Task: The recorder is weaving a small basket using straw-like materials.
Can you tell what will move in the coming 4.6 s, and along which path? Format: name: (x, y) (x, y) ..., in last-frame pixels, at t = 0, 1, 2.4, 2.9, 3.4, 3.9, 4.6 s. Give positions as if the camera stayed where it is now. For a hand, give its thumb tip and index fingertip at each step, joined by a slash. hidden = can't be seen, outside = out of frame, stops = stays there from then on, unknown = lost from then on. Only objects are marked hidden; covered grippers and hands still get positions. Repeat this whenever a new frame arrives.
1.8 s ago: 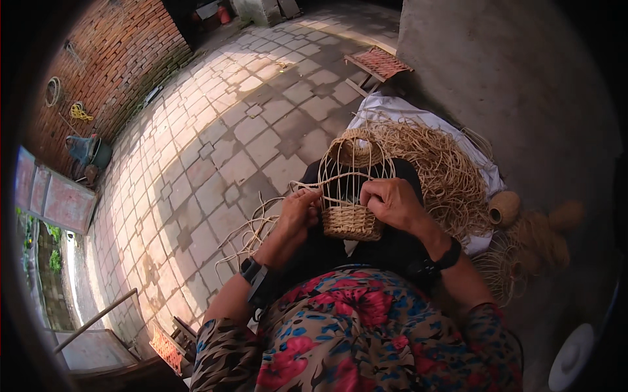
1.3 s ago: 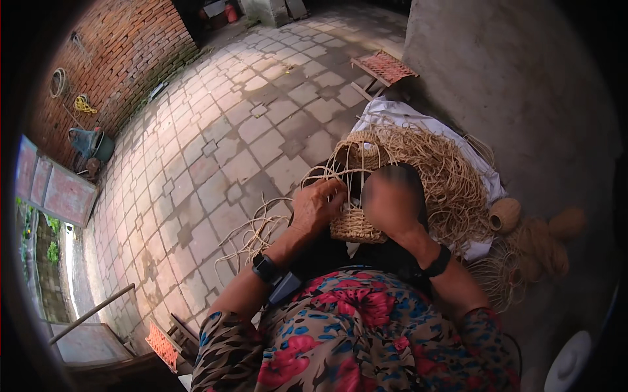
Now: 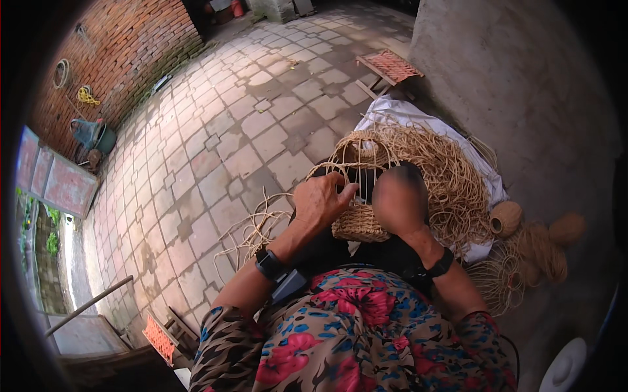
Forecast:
long straw weaving strand: (319, 168) (309, 164) (283, 233) (281, 211) (313, 204) (307, 173) (314, 197)
left hand: (353, 188)/(340, 188) (318, 182)/(324, 185) (236, 250)/(226, 260) (354, 222)/(358, 204) (309, 200)/(318, 200) (325, 189)/(328, 188) (305, 212)/(306, 198)
right hand: (385, 190)/(383, 187) (392, 191)/(390, 188) (397, 194)/(396, 192) stops

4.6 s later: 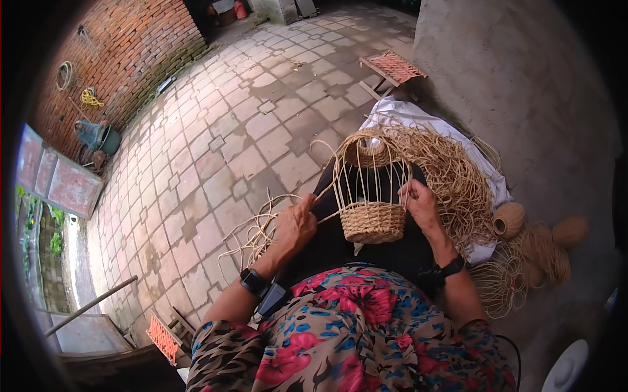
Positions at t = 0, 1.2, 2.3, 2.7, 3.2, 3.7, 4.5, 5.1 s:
small woven straw basket: (372, 198) (367, 210) (362, 206) (366, 207) stops
long straw weaving strand: (319, 198) (349, 194) (337, 190) (348, 154) (353, 164) (325, 194) (330, 197) (279, 224)
left hand: (310, 213)/(311, 199) (340, 197)/(339, 190) (338, 185)/(334, 194) (366, 182)/(365, 180) (355, 193)/(358, 176) (319, 183)/(327, 185) (331, 199)/(332, 184) (220, 223)/(228, 233)
right hand: (403, 195)/(400, 194) (394, 179)/(395, 171) (395, 184)/(394, 178) (394, 185)/(394, 179) (394, 184)/(394, 179) (399, 188)/(399, 185) (402, 188)/(402, 187) (404, 184)/(408, 179)

